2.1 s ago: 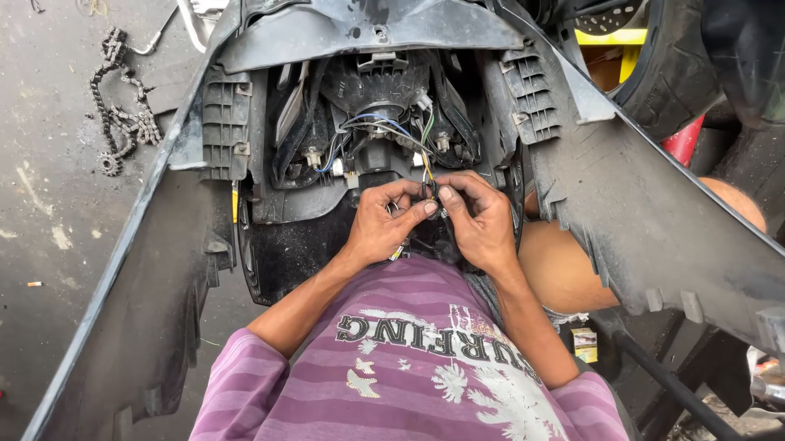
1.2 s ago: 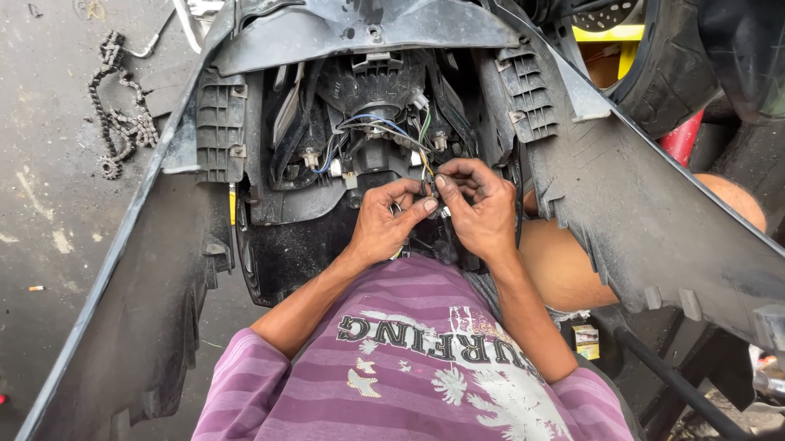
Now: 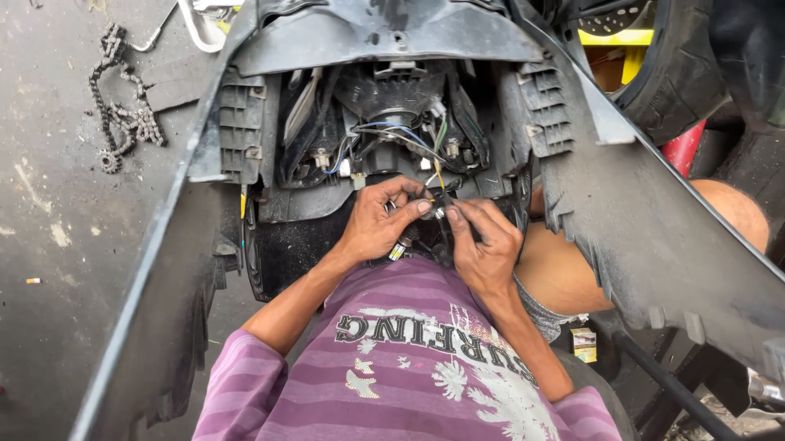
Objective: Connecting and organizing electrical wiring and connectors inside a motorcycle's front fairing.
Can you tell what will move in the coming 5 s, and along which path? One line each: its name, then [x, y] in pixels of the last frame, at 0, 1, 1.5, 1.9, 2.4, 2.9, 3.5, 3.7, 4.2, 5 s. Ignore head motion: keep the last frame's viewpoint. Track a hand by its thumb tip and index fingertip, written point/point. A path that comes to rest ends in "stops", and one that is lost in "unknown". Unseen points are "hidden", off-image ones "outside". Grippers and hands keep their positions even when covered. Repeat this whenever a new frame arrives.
right hand: [453, 207]/[446, 205] [419, 209]/[443, 208] [447, 195]/[445, 201] [472, 197]/[469, 202] [440, 194]/[439, 186] [440, 189]/[449, 178] [469, 227]/[466, 235] [466, 194]/[467, 193] [452, 197]/[443, 174] [430, 194]/[438, 183]

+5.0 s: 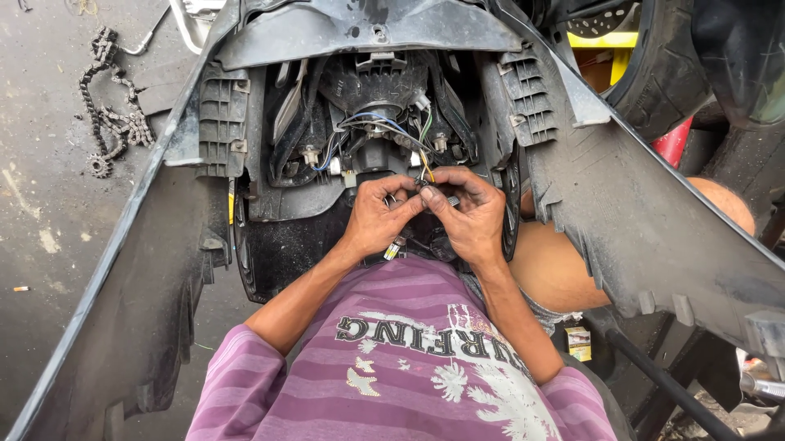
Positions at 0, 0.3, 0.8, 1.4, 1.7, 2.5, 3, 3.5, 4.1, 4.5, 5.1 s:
right hand: [425, 190]/[433, 179] [439, 188]/[460, 150] [430, 188]/[440, 180] [458, 188]/[455, 194] [442, 182]/[443, 179] [436, 194]/[446, 165] [437, 183]/[443, 189] [457, 187]/[460, 194] [431, 198]/[435, 190] [426, 190]/[431, 188] [461, 198]/[458, 195]

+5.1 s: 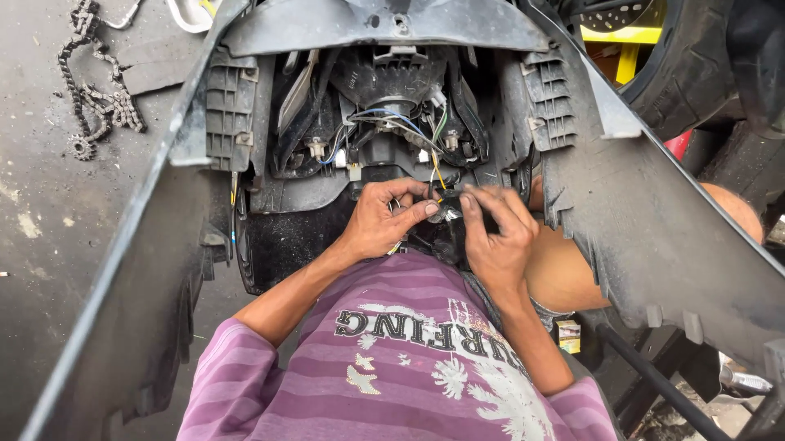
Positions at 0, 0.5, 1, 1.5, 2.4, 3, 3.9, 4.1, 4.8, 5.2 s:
wire bundle with connectors: [440, 189] [436, 186] [437, 183] [437, 188] [431, 186] [430, 183] [433, 191] [424, 190] [424, 182] [429, 175]
left hand: [436, 205]/[435, 198] [436, 204]/[432, 196] [428, 201]/[428, 195] [432, 200]/[430, 192] [428, 195]/[430, 196] [422, 190]/[425, 192] [438, 207]/[436, 198] [427, 207]/[424, 191] [429, 205]/[416, 189] [429, 193]/[420, 189]
right hand: [468, 194]/[464, 191] [449, 197]/[439, 187] [412, 195]/[434, 199] [446, 204]/[451, 223] [564, 369]/[584, 352] [435, 192]/[435, 185] [454, 198]/[452, 198] [459, 198]/[445, 191] [430, 185]/[430, 184] [440, 183]/[441, 189]

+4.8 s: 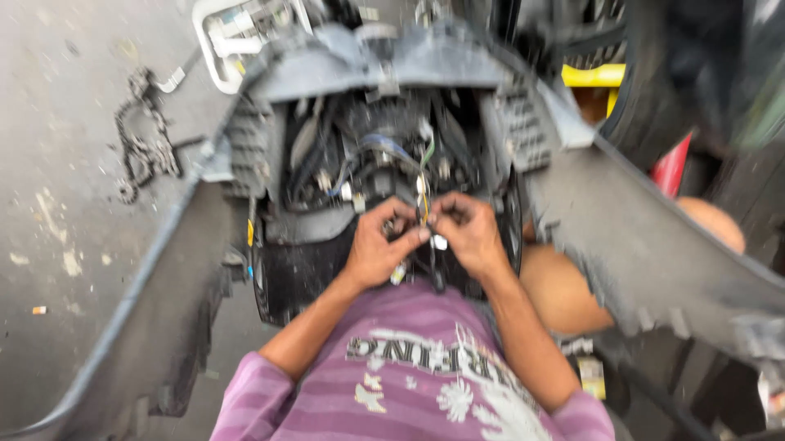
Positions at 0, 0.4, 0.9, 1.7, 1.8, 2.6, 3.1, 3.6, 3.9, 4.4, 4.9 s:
wire bundle with connectors: [424, 213] [428, 206] [429, 198] [432, 211] [432, 208] [436, 211] [432, 217] [430, 219] [430, 220] [426, 205] [423, 207]
left hand: [429, 233]/[417, 220] [428, 222]/[420, 218] [422, 203]/[431, 210] [430, 218]/[423, 222] [435, 219]/[425, 220] [434, 228]/[435, 228] [427, 224]/[430, 225] [439, 234]/[426, 232] [438, 230]/[428, 222] [435, 236]/[424, 216] [429, 223]/[421, 214]
right hand: [431, 216]/[431, 215] [439, 214]/[440, 219] [440, 209]/[436, 205] [437, 213]/[439, 210] [441, 215]/[440, 213] [441, 222]/[445, 224] [439, 224]/[440, 222] [441, 222]/[438, 227] [456, 228]/[454, 230] [419, 214]/[435, 197] [432, 205]/[436, 201]

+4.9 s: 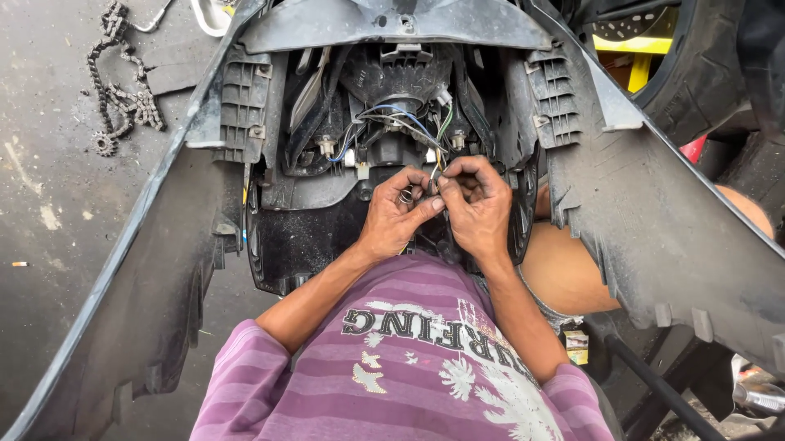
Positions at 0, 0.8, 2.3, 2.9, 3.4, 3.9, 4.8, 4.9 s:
right hand: [445, 175]/[450, 171] [454, 185]/[459, 170] [452, 176]/[463, 166] [448, 185]/[453, 177] [449, 185]/[454, 178] [450, 183]/[448, 178] [445, 191]/[439, 179] [444, 190]/[443, 175]

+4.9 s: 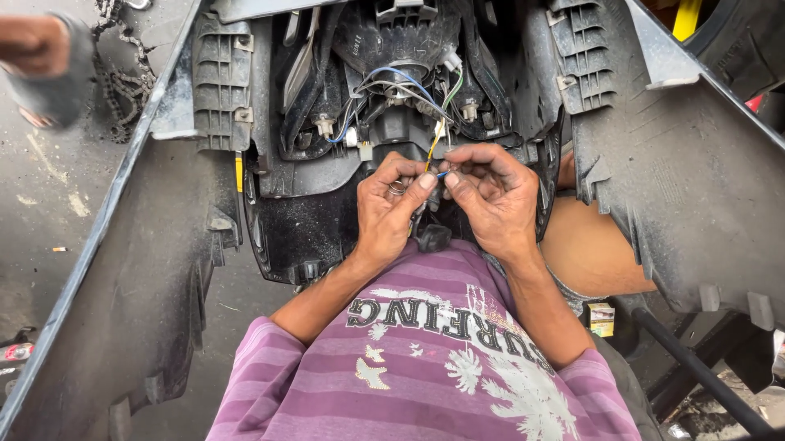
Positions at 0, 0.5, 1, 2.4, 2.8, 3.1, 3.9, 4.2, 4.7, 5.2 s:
wire bundle with connectors: [435, 169] [435, 172] [442, 173] [452, 161] stops
left hand: [431, 175]/[430, 172] [428, 175]/[438, 175] [442, 184]/[434, 174] [447, 177]/[443, 169] [452, 178]/[443, 171] [454, 177]/[444, 173] [454, 179]/[440, 179] [451, 183]/[437, 185] stops
right hand: [449, 173]/[448, 156] [450, 171]/[449, 161] [455, 164]/[453, 158] [460, 165]/[460, 162] [464, 165]/[462, 163] [462, 165]/[461, 164] [447, 174]/[458, 169] [447, 177]/[454, 173] [448, 179]/[455, 174] [448, 187]/[455, 173]

